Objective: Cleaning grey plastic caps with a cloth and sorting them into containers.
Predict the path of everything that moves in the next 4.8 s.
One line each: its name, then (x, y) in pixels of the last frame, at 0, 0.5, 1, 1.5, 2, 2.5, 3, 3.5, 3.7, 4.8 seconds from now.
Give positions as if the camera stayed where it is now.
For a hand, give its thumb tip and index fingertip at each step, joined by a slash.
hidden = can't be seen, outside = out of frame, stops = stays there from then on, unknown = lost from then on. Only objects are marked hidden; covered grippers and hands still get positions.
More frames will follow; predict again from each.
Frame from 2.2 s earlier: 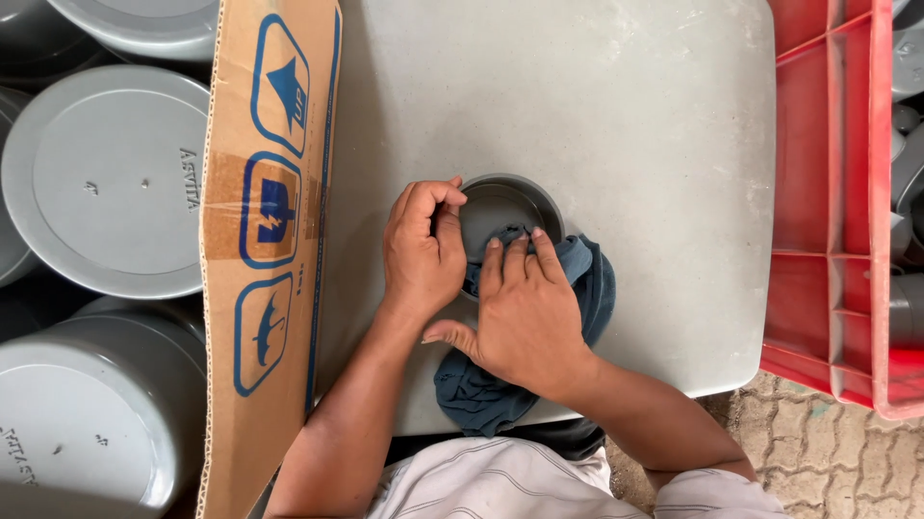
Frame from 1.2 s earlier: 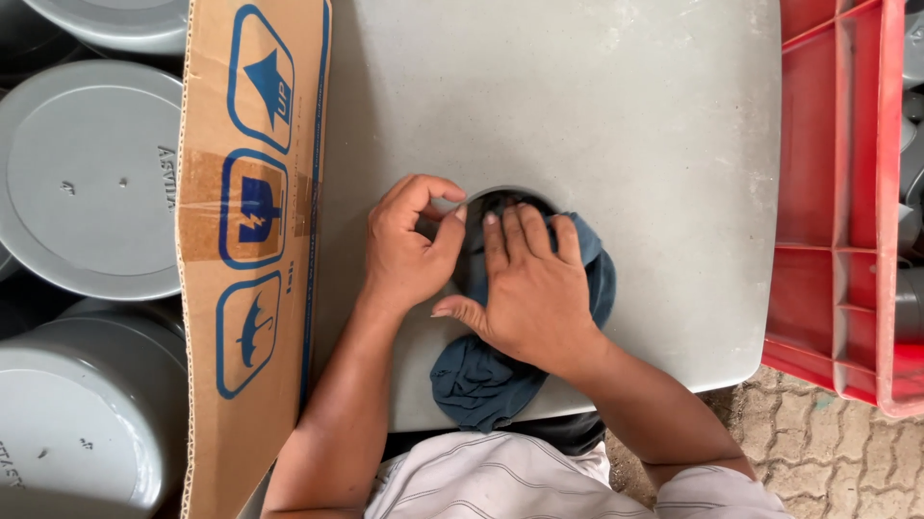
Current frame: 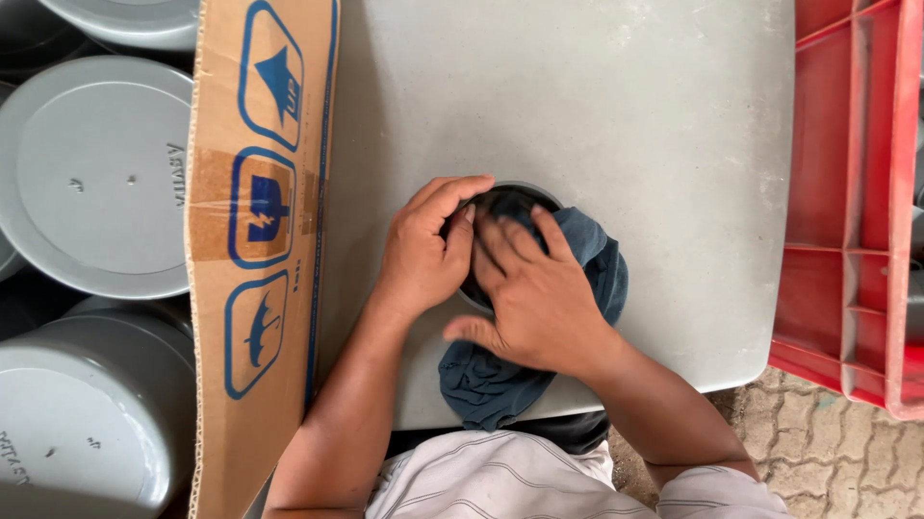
grey plastic cap: (511, 245) (515, 256) (510, 244) (514, 253) (513, 240) (480, 206) (492, 220) (530, 220) (513, 216) (552, 357)
dark blue cloth: (534, 324) (537, 325) (533, 332) (540, 325) (535, 334) (519, 340) (516, 354) stops
left hand: (465, 208)/(493, 183) (477, 219)/(478, 196) (467, 204)/(483, 189) (476, 207)/(488, 179) (463, 202)/(479, 187) (412, 175)/(417, 163) (428, 189)/(424, 176) (510, 245)/(459, 175) (470, 201)/(450, 178) outside/(470, 351)
right hand: (441, 336)/(474, 243) (435, 338)/(488, 228) (433, 320)/(519, 236) (451, 374)/(465, 288) (438, 329)/(508, 248) (504, 297)/(515, 291) (507, 306)/(534, 173) (626, 212)/(589, 149) (552, 243)/(581, 144) (600, 468)/(612, 213)

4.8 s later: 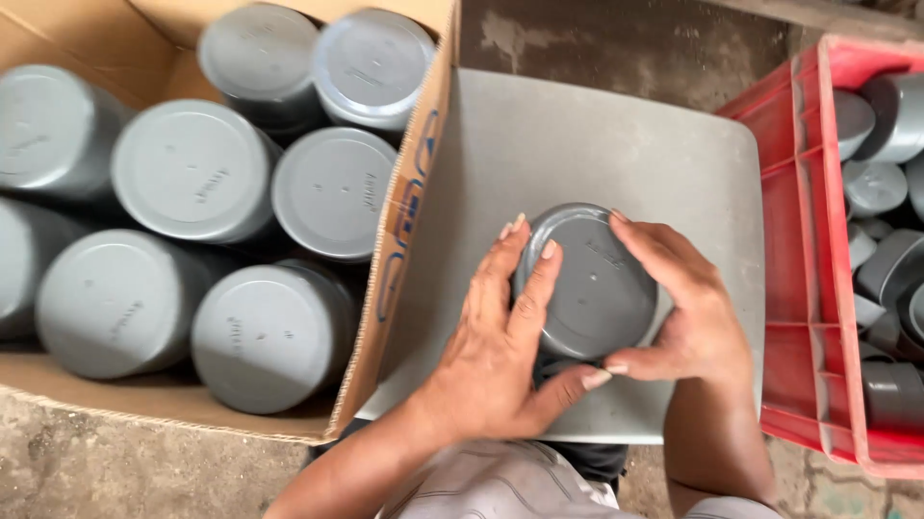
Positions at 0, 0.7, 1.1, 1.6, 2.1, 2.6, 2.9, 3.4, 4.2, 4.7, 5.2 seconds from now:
grey plastic cap: (585, 283) (283, 271) (242, 243) (201, 217) (180, 138) (210, 23) (224, 15) (241, 35) stops
left hand: (598, 376)/(552, 252) (247, 410)/(111, 259) (218, 352)/(135, 200) (191, 312)/(117, 170) (156, 245)/(88, 92) (172, 82)/outside (187, 70)/outside (206, 91)/outside (181, 52)/outside (274, 53)/outside (545, 238)/(576, 185)
right hand: (608, 367)/(618, 223) (343, 390)/(265, 182) (273, 348)/(214, 163) (200, 311)/(185, 147) (207, 238)/(154, 65) (228, 98)/outside (245, 88)/outside (255, 93)/(256, 2) (220, 39)/outside (308, 43)/outside (588, 213)/(614, 174)

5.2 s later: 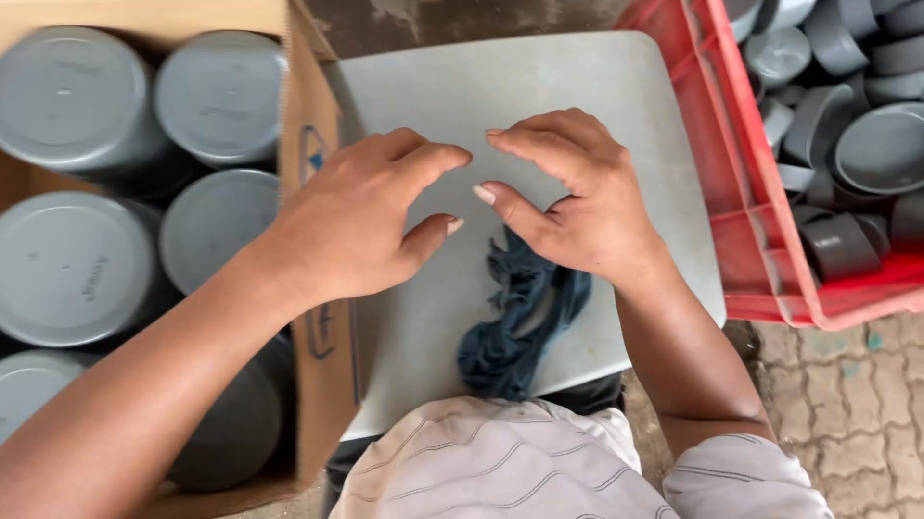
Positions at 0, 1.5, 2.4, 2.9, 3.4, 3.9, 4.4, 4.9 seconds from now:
dark blue cloth: (523, 310) (535, 313) (546, 288) stops
smaller grey plastic cap: (884, 148) (884, 148) (884, 148) (884, 148) (857, 152) (890, 148) (897, 143) (865, 164)
wide grey plastic cap: hidden hidden outside outside outside outside outside (887, 166)
left hand: (449, 223)/(463, 159) (567, 273)/(572, 226) (915, 187)/outside (832, 158)/(879, 144) (840, 176)/(865, 139) (910, 160)/(919, 129) (900, 161)/(913, 135) (897, 165)/(910, 135)
right hand: (482, 185)/(491, 140) (585, 245)/(584, 233) outside outside outside outside outside outside

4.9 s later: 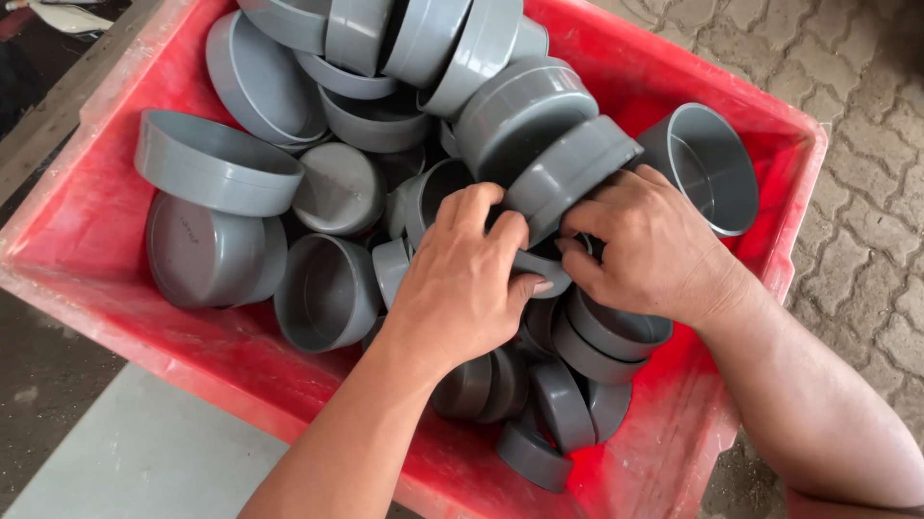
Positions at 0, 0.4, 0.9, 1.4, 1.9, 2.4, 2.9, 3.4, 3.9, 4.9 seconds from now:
smaller grey plastic cap: (523, 265) (533, 291) hidden hidden hidden hidden hidden hidden hidden hidden
wide grey plastic cap: (572, 176) (573, 194) (529, 270) (531, 256) (524, 238) (536, 232) (535, 227) outside outside outside
left hand: (541, 284)/(514, 246) (535, 313)/(513, 272) (497, 230)/(461, 275) (516, 276)/(475, 133) (467, 202)/(474, 166) (538, 364)/(533, 196) (542, 399)/(526, 230) outside outside outside
right hand: (572, 245)/(581, 247) (575, 239)/(602, 148) (627, 275)/(557, 208) (595, 219)/(581, 159) (525, 363)/(541, 184) (542, 360)/(552, 187) (557, 392)/(543, 224) outside outside outside

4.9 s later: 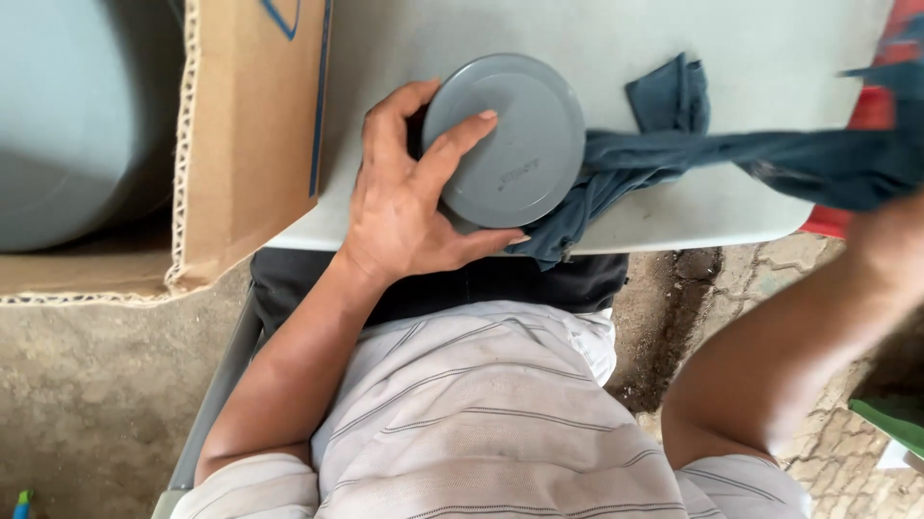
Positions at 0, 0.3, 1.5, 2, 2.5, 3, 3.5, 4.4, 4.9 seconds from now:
dark blue cloth: (693, 156) (732, 170) (646, 148) (638, 141) (651, 138) (674, 134) (666, 127) (644, 131) (650, 134)
wide grey plastic cap: (502, 141) (507, 107) (550, 79) (522, 93) (534, 86) (542, 95) (542, 103) (542, 116) (556, 113)
left hand: (524, 236)/(486, 116) (542, 199)/(487, 82) (567, 166)/(553, 72) (528, 188)/(541, 125) (534, 186)/(535, 91) (541, 177)/(542, 89) (544, 178)/(552, 66) (554, 189)/(542, 73) (559, 191)/(531, 67)
right hand: (899, 114)/(880, 106) outside (573, 130)/(581, 124) (591, 44)/outside (570, 90)/(572, 63) (548, 116)/(549, 95) (527, 141)/(524, 108) (561, 71)/(555, 49) (564, 114)/(560, 100)

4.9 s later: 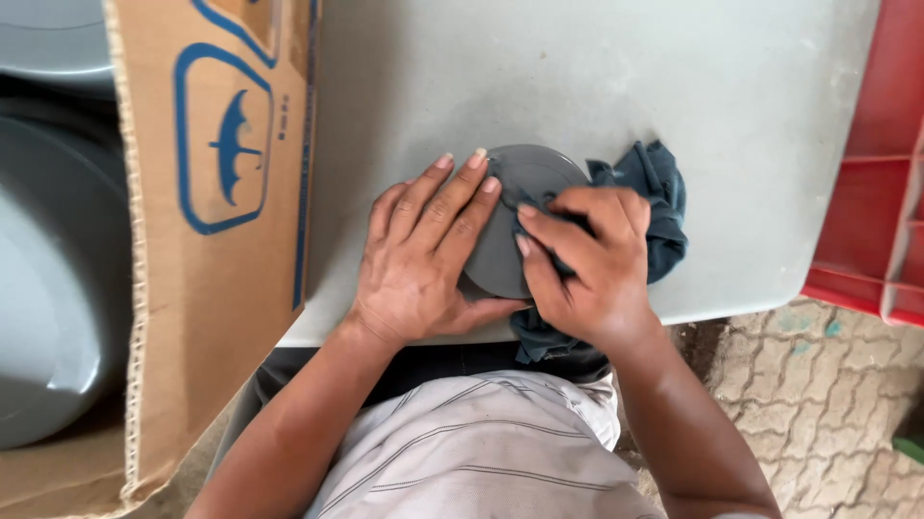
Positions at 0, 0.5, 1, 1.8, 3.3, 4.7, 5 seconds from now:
dark blue cloth: (614, 238) (620, 238) (595, 237) (612, 228) (620, 231) (584, 260) (580, 249)
wide grey plastic cap: (520, 222) (522, 212) (506, 204) (505, 206) (503, 202) (498, 211) (498, 212)
left hand: (528, 294)/(492, 182) (508, 276)/(489, 201) (516, 276)/(485, 226) (500, 269)/(487, 180) (518, 274)/(498, 203) (512, 277)/(502, 222) (517, 277)/(501, 219)
right hand: (526, 226)/(520, 214) (511, 278)/(500, 262) (524, 201)/(516, 189) (501, 265)/(498, 243) (516, 226)/(513, 209) (547, 185)/(552, 177) (530, 158)/(530, 147)

